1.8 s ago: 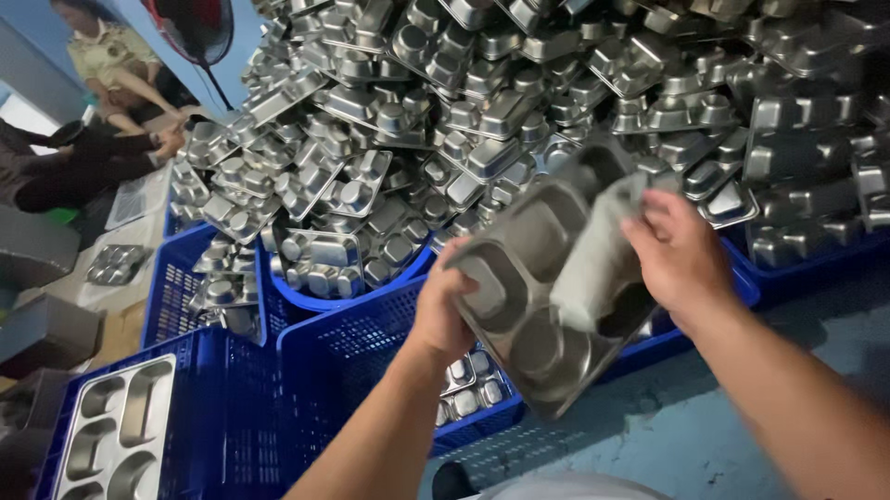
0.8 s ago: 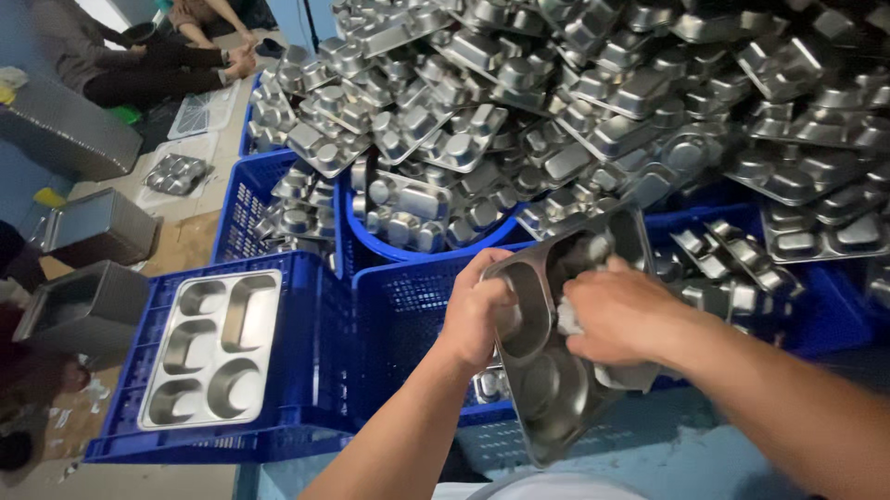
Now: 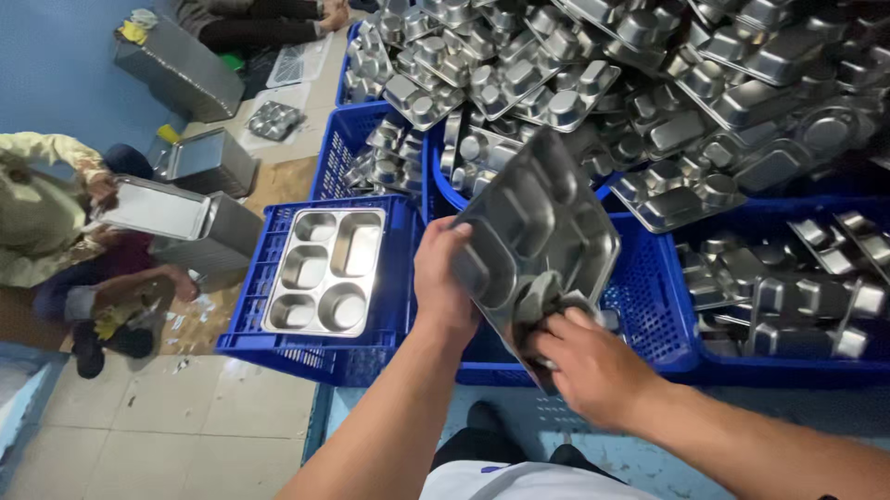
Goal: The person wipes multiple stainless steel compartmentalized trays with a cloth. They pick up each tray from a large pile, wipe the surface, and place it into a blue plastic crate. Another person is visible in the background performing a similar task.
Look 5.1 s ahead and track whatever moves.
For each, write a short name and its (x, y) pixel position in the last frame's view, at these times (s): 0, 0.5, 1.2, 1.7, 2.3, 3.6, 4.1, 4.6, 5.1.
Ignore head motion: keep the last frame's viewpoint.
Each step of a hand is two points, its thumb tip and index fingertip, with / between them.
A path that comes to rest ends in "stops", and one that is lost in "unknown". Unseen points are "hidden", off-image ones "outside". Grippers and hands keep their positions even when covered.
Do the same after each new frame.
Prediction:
grey wiping cloth: (553, 308) (424, 330) (347, 338) (412, 341) (674, 388) outside outside outside outside
steel compartment tray: (535, 253) (431, 277) (324, 280) (298, 265) stops
steel compartment tray: hidden hidden hidden hidden hidden (749, 269) (729, 265) (872, 203) outside
left hand: (460, 230)/(472, 224) (326, 267)/(344, 249) (286, 303)/(282, 299) (406, 311)/(430, 304) (712, 348)/(749, 345) (718, 273)/(724, 271) (710, 249)/(698, 258) (850, 207)/(840, 218) outside
right hand: (554, 372)/(526, 339) (422, 372)/(410, 363) (348, 312)/(346, 301) (439, 342)/(444, 342) (667, 385)/(669, 352) outside outside/(889, 332) outside outside

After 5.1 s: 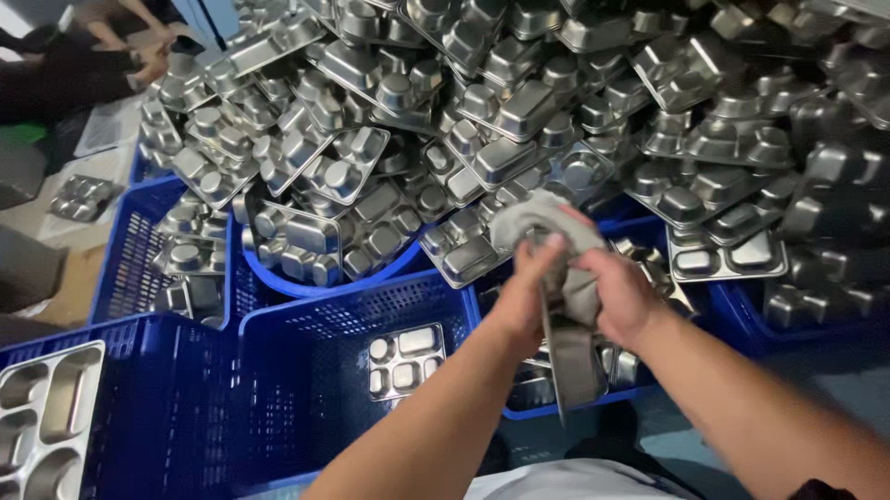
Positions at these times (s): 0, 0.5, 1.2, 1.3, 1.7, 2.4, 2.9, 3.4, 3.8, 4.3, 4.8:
grey wiping cloth: (553, 243) (551, 266) (576, 425) (563, 412) (606, 464) (661, 312) outside (208, 336) (186, 347) outside outside
steel compartment tray: (563, 317) (540, 348) (492, 362) (509, 393) (571, 390) (484, 388) (56, 339) (157, 323) (68, 354) outside outside
left hand: (555, 242)/(564, 241) (515, 255)/(581, 258) (442, 295)/(505, 287) (458, 323)/(520, 313) (496, 389)/(581, 356) (306, 443)/(414, 370) outside/(68, 266) (54, 413)/(6, 350) outside outside outside
right hand: (576, 256)/(555, 211) (524, 305)/(570, 227) (552, 460)/(571, 392) (572, 467)/(557, 402) (657, 405)/(622, 388) (664, 247)/(633, 237) (221, 427)/(210, 451) (161, 337)/(197, 334) (142, 346)/(191, 326) outside outside

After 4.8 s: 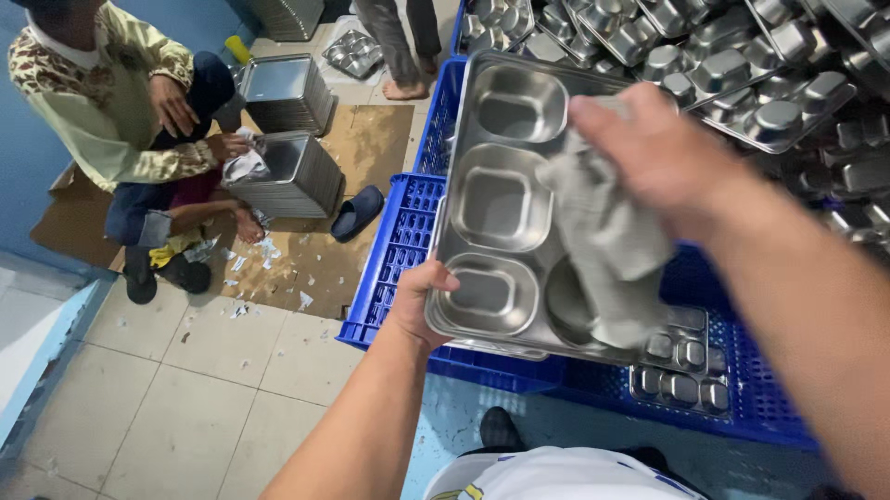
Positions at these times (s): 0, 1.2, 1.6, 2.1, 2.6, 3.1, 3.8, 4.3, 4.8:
grey wiping cloth: (612, 229) (523, 181) (633, 149) (532, 282) (558, 282) (501, 251) (654, 282) (621, 226) (672, 313)
steel compartment tray: (545, 206) (550, 168) (544, 168) (578, 186) (560, 194) (551, 186) (566, 236) (559, 215) (508, 234)
left hand: (447, 282)/(484, 236) (474, 230)/(491, 161) (448, 273)/(481, 183) (479, 284)/(507, 192) (470, 283)/(500, 190) (449, 242)/(478, 192) (446, 304)/(482, 226) (445, 282)/(459, 199) (427, 290)/(430, 221)
right hand: (589, 112)/(601, 134) (493, 224)/(504, 205) (572, 219)/(595, 127) (508, 196)/(536, 152) (519, 322)/(525, 276) (526, 287)/(483, 228) (651, 223)/(634, 217) (604, 174)/(597, 143) (629, 257)/(603, 270)

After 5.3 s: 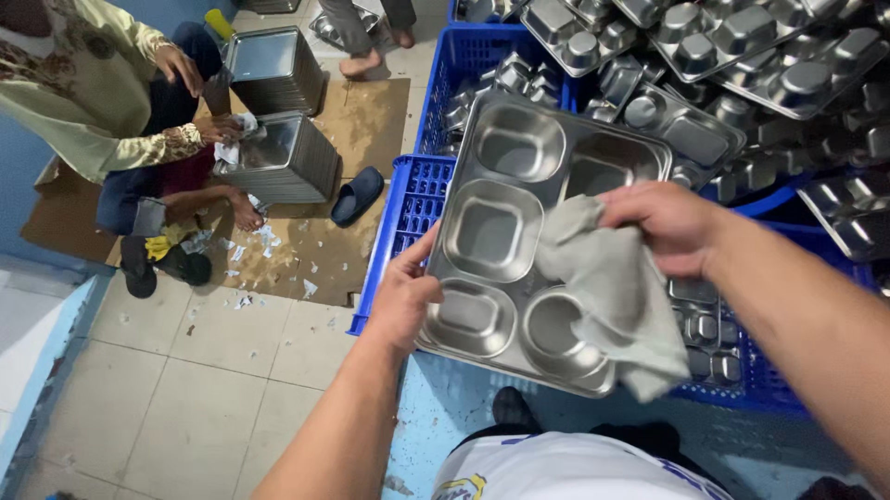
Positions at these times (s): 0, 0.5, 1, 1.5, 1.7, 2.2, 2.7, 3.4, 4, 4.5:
grey wiping cloth: (615, 285) (646, 344) (741, 302) outside outside outside outside outside outside outside
steel compartment tray: (542, 239) (486, 262) (514, 270) stops
left hand: (437, 294)/(449, 222) (431, 277)/(398, 244) (722, 267)/(731, 265) outside outside outside outside outside outside outside
right hand: (596, 216)/(565, 222) (687, 301)/(640, 274) (837, 307)/(839, 263) outside outside outside outside outside outside outside

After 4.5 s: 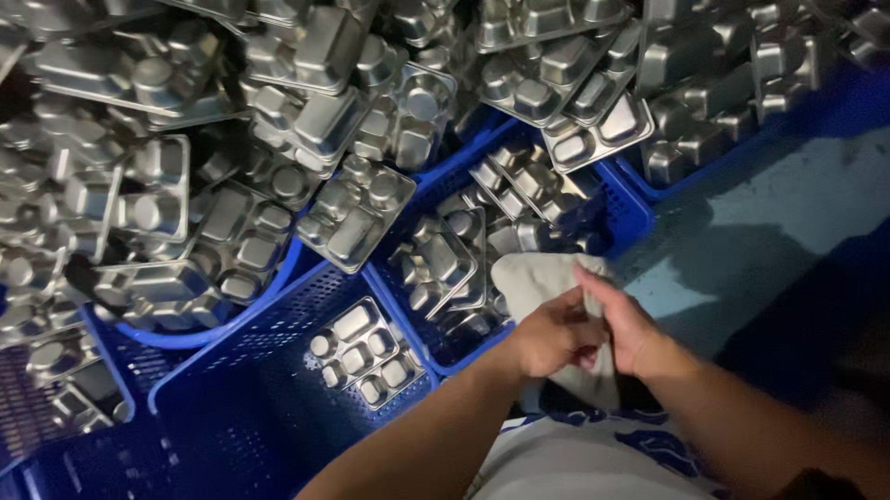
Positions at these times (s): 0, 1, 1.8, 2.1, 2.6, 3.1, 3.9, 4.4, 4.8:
grey wiping cloth: (553, 306) (614, 270) (540, 196) (466, 223) (529, 339) (668, 469) (698, 389) (819, 219) (727, 309)
steel compartment tray: hidden (490, 245) (500, 255) (469, 304) (503, 391) (572, 469) outside outside outside
left hand: (599, 334)/(603, 309) (478, 219)/(476, 230) (445, 199)/(503, 203) (380, 223)/(486, 194) (364, 281)/(526, 196) (490, 381)/(645, 245) unknown
right hand: (581, 274)/(560, 302) (631, 247)/(619, 258) (557, 193)/(522, 197) (520, 326)/(449, 197) (499, 469)/(568, 171) outside/(869, 251) (669, 436)/(688, 339) (877, 183)/(766, 174) (789, 303)/(751, 276)

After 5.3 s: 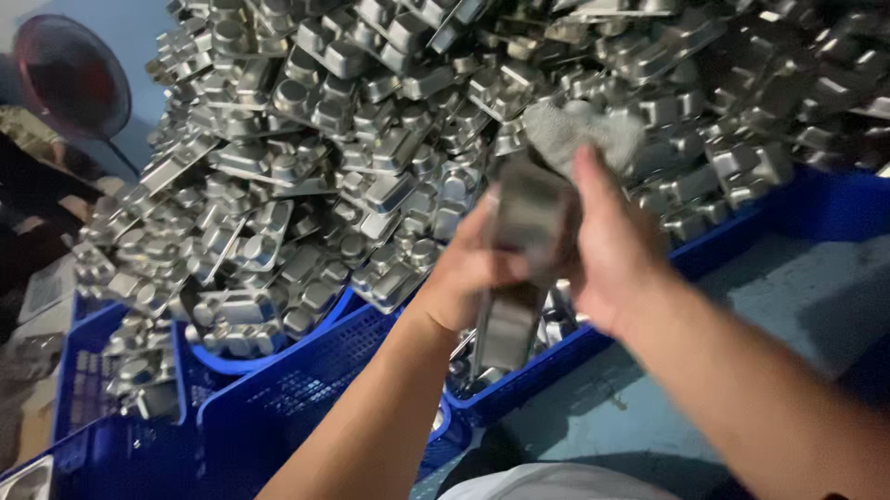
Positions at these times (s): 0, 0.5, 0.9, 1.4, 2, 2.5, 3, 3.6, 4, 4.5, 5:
grey wiping cloth: (584, 136) (666, 245) (599, 285) (594, 299) (645, 211) (516, 314) (604, 291) (453, 181) (211, 355) outside (218, 439)
steel compartment tray: (521, 257) (477, 201) (521, 163) (511, 214) (517, 214) (538, 176) (528, 220) (440, 277) (224, 385) outside (49, 497)
left hand: (522, 273)/(542, 182) (324, 198)/(389, 151) (542, 290)/(542, 165) (552, 348)/(591, 249) (455, 213)/(493, 208) (452, 200)/(482, 182) (433, 231)/(473, 215) (364, 287)/(404, 257) (154, 391)/(200, 349) outside (134, 455)/(114, 465)
right hand: (588, 156)/(539, 163) (652, 163)/(599, 201) (648, 185)/(576, 198) (590, 225)/(585, 226) (604, 255)/(643, 231) (547, 249)/(530, 243) (602, 235)/(597, 223) (438, 280)/(451, 212) (186, 431)/(208, 355) outside (219, 416)/(217, 406)

